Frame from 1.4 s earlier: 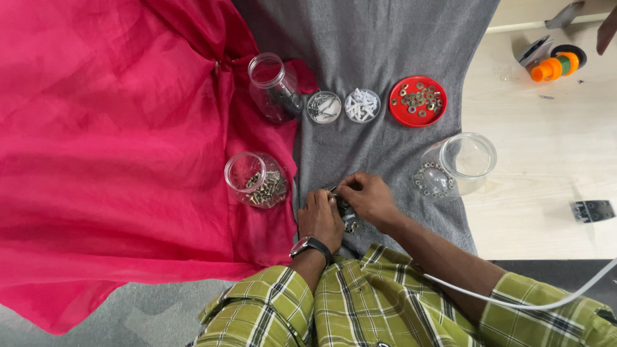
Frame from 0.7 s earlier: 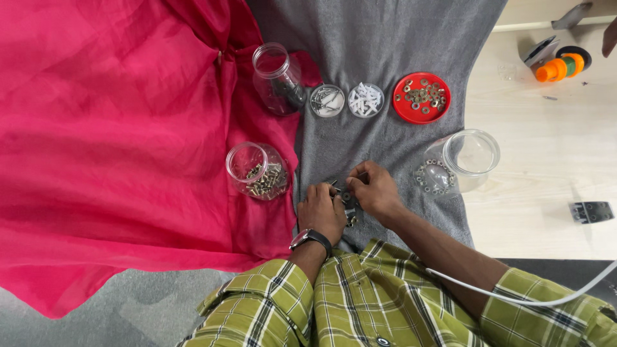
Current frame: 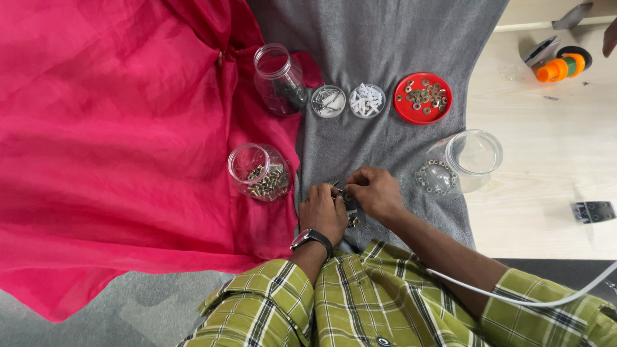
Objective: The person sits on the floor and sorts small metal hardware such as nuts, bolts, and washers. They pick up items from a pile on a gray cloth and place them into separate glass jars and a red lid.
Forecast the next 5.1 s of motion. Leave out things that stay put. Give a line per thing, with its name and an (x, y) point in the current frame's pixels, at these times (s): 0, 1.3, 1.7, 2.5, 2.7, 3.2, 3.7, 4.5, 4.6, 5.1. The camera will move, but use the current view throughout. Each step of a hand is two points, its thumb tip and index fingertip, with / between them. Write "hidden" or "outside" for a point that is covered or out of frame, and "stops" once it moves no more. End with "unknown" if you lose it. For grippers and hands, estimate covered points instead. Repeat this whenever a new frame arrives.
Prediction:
pile of mixed hardware: (350, 208) (348, 207) (348, 207) (339, 207) (336, 203) (337, 205) (336, 206) (340, 203) (340, 204) (343, 209)
thin steel nail: (343, 189) (333, 146) (335, 109) hidden hidden hidden hidden hidden hidden hidden
left hand: (341, 200)/(332, 192) (341, 203)/(334, 195) (342, 203)/(334, 195) (338, 210)/(323, 185) (330, 201)/(322, 184) (329, 201)/(323, 187) (333, 210)/(324, 184) (331, 199)/(327, 179) (330, 194)/(327, 178) (334, 194)/(329, 177)
right hand: (349, 189)/(352, 184) (333, 134)/(335, 133) (347, 94)/(342, 94) (333, 196)/(325, 182) (336, 200)/(332, 185) (336, 201)/(335, 190) (337, 202)/(333, 189) (339, 195)/(332, 185) stops

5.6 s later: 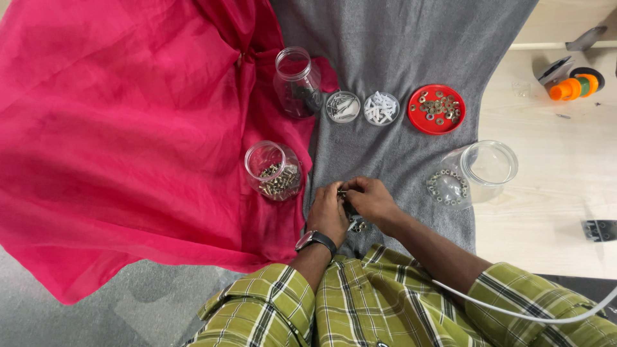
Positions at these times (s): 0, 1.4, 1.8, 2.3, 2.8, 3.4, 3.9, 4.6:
thin steel nail: hidden hidden hidden (343, 192) (347, 180) (350, 118) hidden hidden
left hand: (341, 201)/(339, 182) (346, 199)/(340, 192) stops
right hand: (347, 194)/(342, 191) (349, 188)/(355, 186) (349, 185)/(353, 184) (346, 192)/(349, 188) (351, 176)/(348, 174) (361, 114)/(356, 115) (346, 145)/(342, 144) (342, 195)/(343, 193)

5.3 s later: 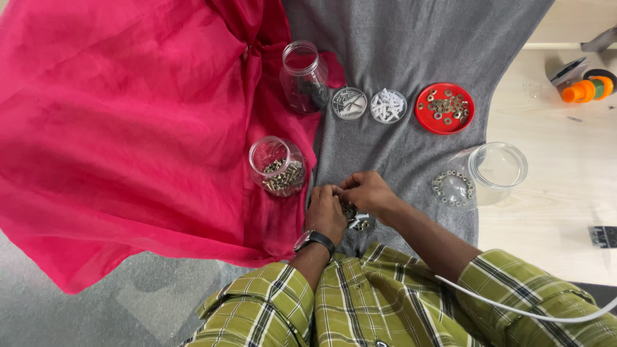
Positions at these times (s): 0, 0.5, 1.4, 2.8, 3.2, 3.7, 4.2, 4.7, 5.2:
small metal bolt: hidden hidden (348, 190) (276, 144) hidden hidden hidden hidden hidden
left hand: (338, 197)/(338, 192) (340, 195)/(339, 190) (345, 200)/(337, 190) (354, 214)/(333, 189) (348, 208)/(339, 196) (349, 216)/(341, 191) (342, 204)/(338, 195) stops
right hand: (335, 191)/(341, 193) (343, 193)/(341, 191) (349, 183)/(345, 189) (274, 145)/(269, 136) (346, 195)/(357, 194) (352, 206)/(349, 198) (356, 191)/(362, 183) (359, 188)/(362, 182) (361, 193)/(360, 185)

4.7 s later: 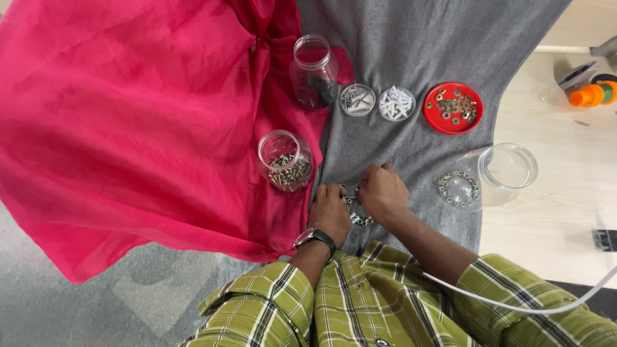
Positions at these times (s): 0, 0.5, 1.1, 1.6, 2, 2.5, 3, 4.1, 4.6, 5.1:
pile of mixed hardware: (356, 207) (358, 209) (358, 215) (356, 214) (360, 206) (360, 206) (357, 206) (352, 196) stops
small metal washer: hidden hidden (345, 186) (344, 190) (379, 145) hidden hidden hidden hidden hidden
left hand: (344, 202)/(342, 191) (345, 203)/(342, 192) (349, 200)/(341, 192) (341, 196)/(337, 189) (346, 204)/(340, 193) (352, 209)/(341, 193) (349, 210)/(339, 191) (353, 219)/(339, 207) (343, 215)/(340, 198) (345, 216)/(341, 198)
right hand: (364, 185)/(367, 179) (365, 190)/(365, 183) (353, 186)/(351, 183) (346, 191)/(346, 187) (377, 154)/(375, 145) (447, 97)/(450, 84) (373, 202)/(385, 194) (369, 194)/(378, 170) (349, 210)/(351, 185) (367, 189)/(371, 177)

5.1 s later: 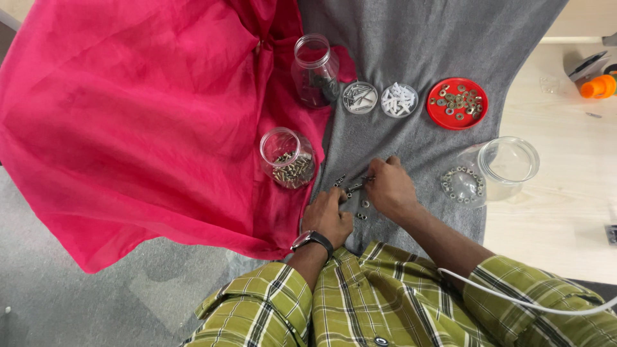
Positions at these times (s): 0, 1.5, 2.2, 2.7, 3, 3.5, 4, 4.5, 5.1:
pile of mixed hardware: (354, 191) (363, 202) (362, 202) (361, 195) (361, 195) (361, 195) (344, 188) (345, 191) (343, 196)
white plastic wall plug: hidden (357, 182) (350, 183) (366, 150) (389, 112) hidden hidden hidden hidden
left hand: (346, 213)/(342, 195) (358, 190)/(349, 183) (352, 188)/(346, 180) (354, 192)/(346, 184) (353, 194)/(348, 189) (344, 195)/(335, 185) (334, 188)/(329, 185) (338, 197)/(331, 186) (338, 198)/(333, 191)
right hand: (368, 186)/(372, 174) (362, 184)/(358, 180) (356, 181)/(356, 180) (371, 151)/(373, 148) (391, 111)/(392, 108) (363, 146)/(362, 143) (339, 195)/(338, 186) (343, 199)/(341, 190) (353, 199)/(354, 193)

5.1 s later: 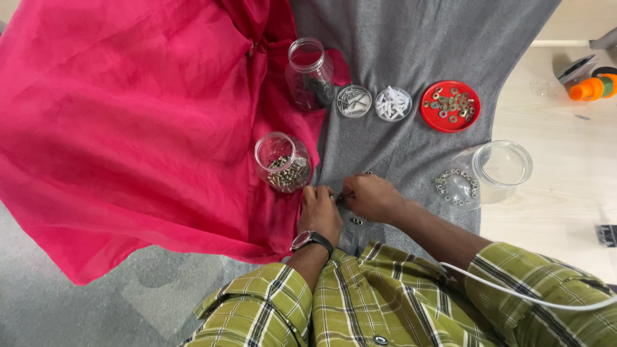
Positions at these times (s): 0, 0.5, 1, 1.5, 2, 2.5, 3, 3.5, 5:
pile of mixed hardware: (340, 199) (339, 202) (341, 200) (350, 206) (360, 213) (363, 212) (361, 212) (359, 211) (379, 200)
small steel nut: hidden hidden hidden hidden hidden hidden hidden (354, 185) (500, 147)
left hand: (335, 201)/(329, 194) (332, 201)/(325, 191) (335, 206)/(333, 193) (343, 189)/(337, 182) (350, 191)/(347, 181) (354, 195)/(351, 188) (352, 195)/(349, 187) (354, 197)/(349, 190) (377, 200)/(370, 193)
right hand: (349, 201)/(351, 195) (343, 207)/(341, 200) (346, 205)/(344, 199) (349, 192)/(345, 187) (352, 193)/(346, 187) (358, 186)/(354, 184) (357, 192)/(354, 187) (360, 187)/(360, 178) (494, 156)/(502, 160)

